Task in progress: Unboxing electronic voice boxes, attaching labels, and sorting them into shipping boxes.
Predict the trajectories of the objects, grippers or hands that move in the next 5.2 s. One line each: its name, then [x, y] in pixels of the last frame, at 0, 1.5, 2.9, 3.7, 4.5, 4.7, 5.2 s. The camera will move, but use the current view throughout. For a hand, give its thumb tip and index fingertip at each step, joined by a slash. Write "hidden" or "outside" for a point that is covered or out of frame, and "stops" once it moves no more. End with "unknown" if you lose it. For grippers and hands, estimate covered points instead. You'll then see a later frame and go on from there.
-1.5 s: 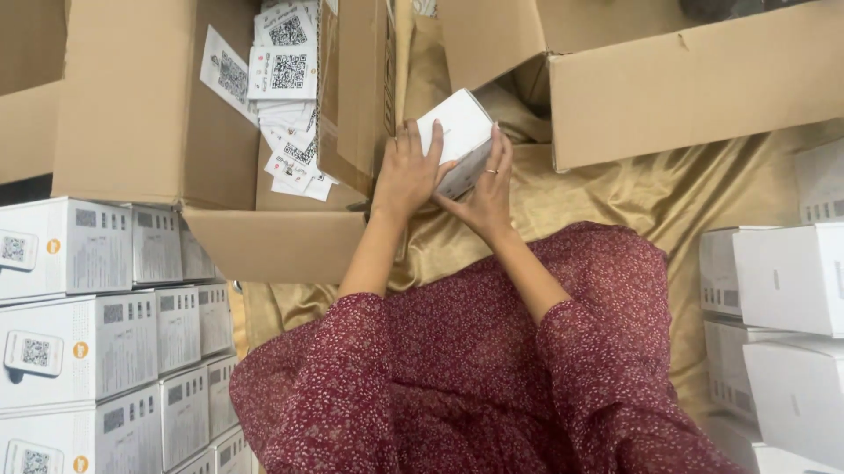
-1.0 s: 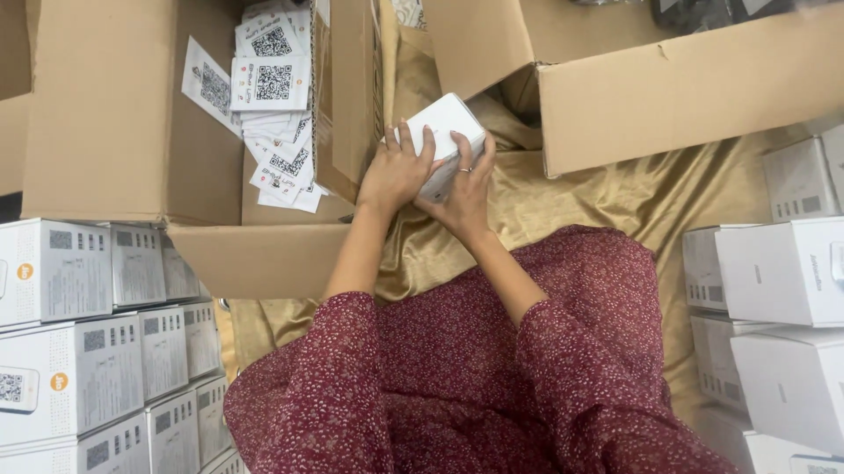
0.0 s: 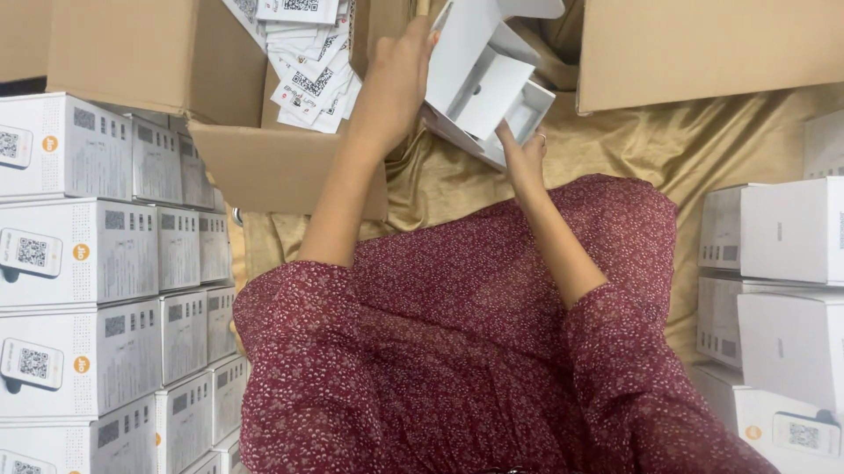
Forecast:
small white product box: [488, 99] [477, 87] [481, 90] [497, 78] [485, 63] [487, 74] [474, 88]
white cardboard insert: [494, 96] [473, 84] [484, 96] [496, 72] [491, 59] [492, 75] [476, 89]
left hand: [432, 36]/[426, 37] [441, 122]/[423, 117] [491, 147]/[449, 111] [485, 21]/outside [468, 78]/[469, 48] [473, 83]/[468, 61] [450, 121]/[460, 79]
right hand: [506, 123]/[531, 119] [473, 123]/[507, 76] [482, 100]/[514, 90] [497, 76]/[492, 96] [478, 72]/[462, 83] [469, 94]/[480, 114] [495, 115]/[481, 82]

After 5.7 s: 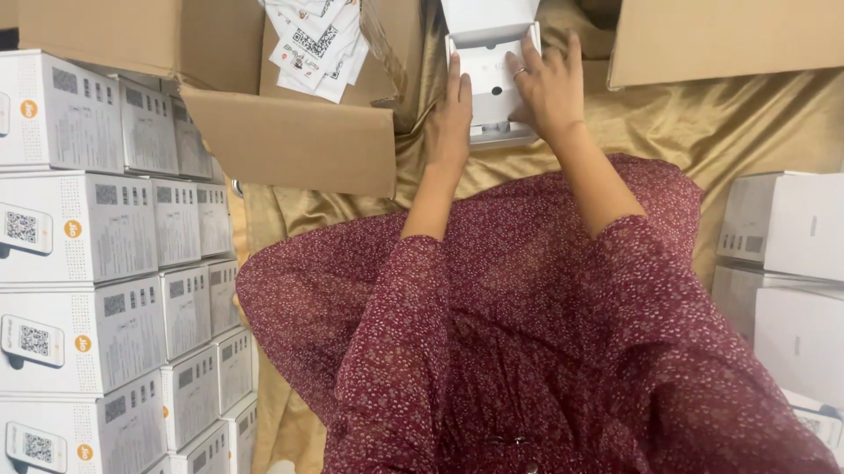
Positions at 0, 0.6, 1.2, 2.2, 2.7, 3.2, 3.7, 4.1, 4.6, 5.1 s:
white cardboard insert: [492, 83] [491, 78] [495, 91] [493, 97] [487, 83] [488, 86] [486, 94] [490, 97] [485, 112] [480, 122]
left hand: [451, 109]/[457, 73] [484, 134]/[461, 41] [471, 92]/[491, 43] [462, 95]/[482, 48] [448, 95]/[446, 49] [448, 98]/[462, 50] [476, 114]/[465, 66] [452, 112]/[462, 86] [465, 106]/[437, 84] [456, 96]/[441, 81]
right hand: [518, 116]/[518, 59] [525, 117]/[490, 55] [521, 111]/[499, 64] [517, 104]/[495, 51] [510, 76]/[499, 42] [510, 90]/[500, 71] [509, 117]/[500, 88] [507, 122]/[518, 74] [467, 112]/[488, 65] [478, 172]/[491, 81]

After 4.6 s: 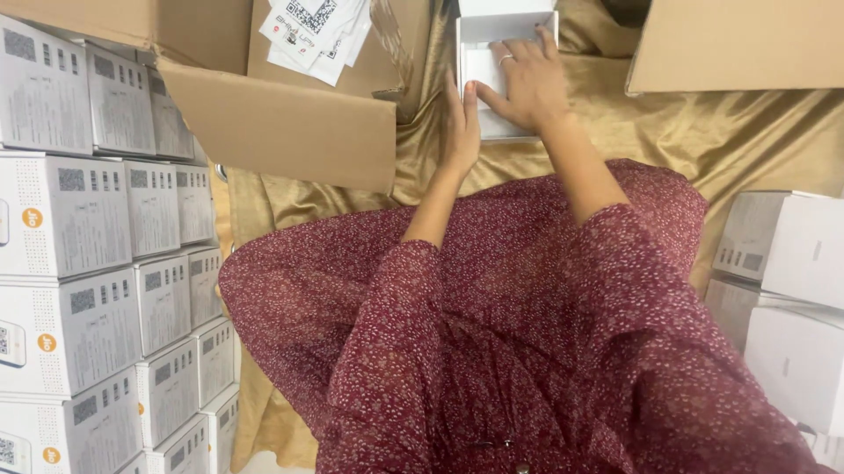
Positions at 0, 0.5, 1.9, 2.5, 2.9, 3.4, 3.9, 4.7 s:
small white product box: [506, 74] [507, 73] [505, 55] stops
white cardboard insert: [497, 90] [492, 99] [506, 96] [517, 80] stops
left hand: [475, 82]/[447, 57] [466, 71]/[450, 55] [503, 97]/[495, 68] [502, 85]/[499, 45] [550, 45]/outside outside outside outside
right hand: [477, 89]/[502, 39] [484, 154]/[504, 56] [510, 82]/[523, 72] [511, 80]/[526, 53] [565, 30]/outside outside outside outside

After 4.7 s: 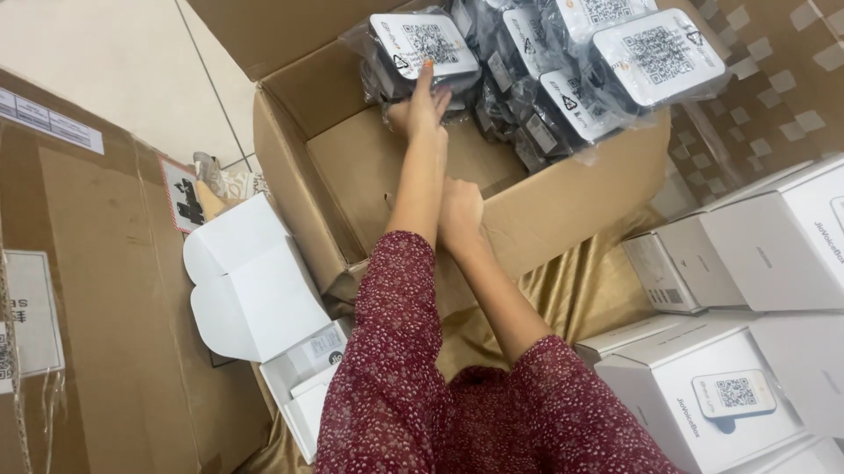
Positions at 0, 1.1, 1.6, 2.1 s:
plastic-wrapped QR code voice box: [422, 47] [281, 217] [317, 417] [326, 412]
left hand: [422, 67]/[413, 83] [219, 234]/[216, 199] [290, 411]/[282, 387] [304, 405]/[264, 391]
right hand: [433, 198]/[441, 201] [373, 216]/[390, 204] [327, 425]/[326, 384] [335, 414]/[339, 367]

